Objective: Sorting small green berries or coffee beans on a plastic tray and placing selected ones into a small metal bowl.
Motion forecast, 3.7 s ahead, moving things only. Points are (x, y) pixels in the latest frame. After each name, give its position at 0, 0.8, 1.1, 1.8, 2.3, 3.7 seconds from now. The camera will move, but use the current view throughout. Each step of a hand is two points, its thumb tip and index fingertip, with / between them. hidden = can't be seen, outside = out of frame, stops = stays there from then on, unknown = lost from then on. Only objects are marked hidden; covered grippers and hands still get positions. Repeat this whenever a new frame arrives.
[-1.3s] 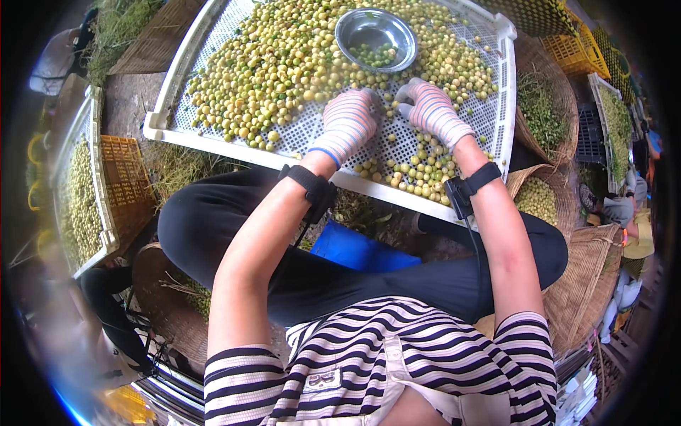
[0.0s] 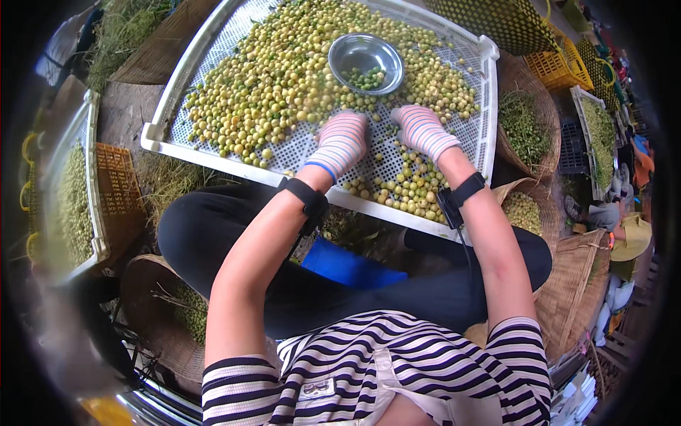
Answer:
left hand: (355, 139)/(359, 131) (377, 140)/(375, 130) (370, 70)/(366, 54) (348, 134)/(352, 135) (316, 225)/(322, 221) (342, 128)/(355, 136)
right hand: (407, 132)/(399, 124) (375, 137)/(375, 132) (390, 82)/(391, 77) (410, 146)/(409, 138) (393, 130)/(394, 129) (369, 141)/(368, 134)

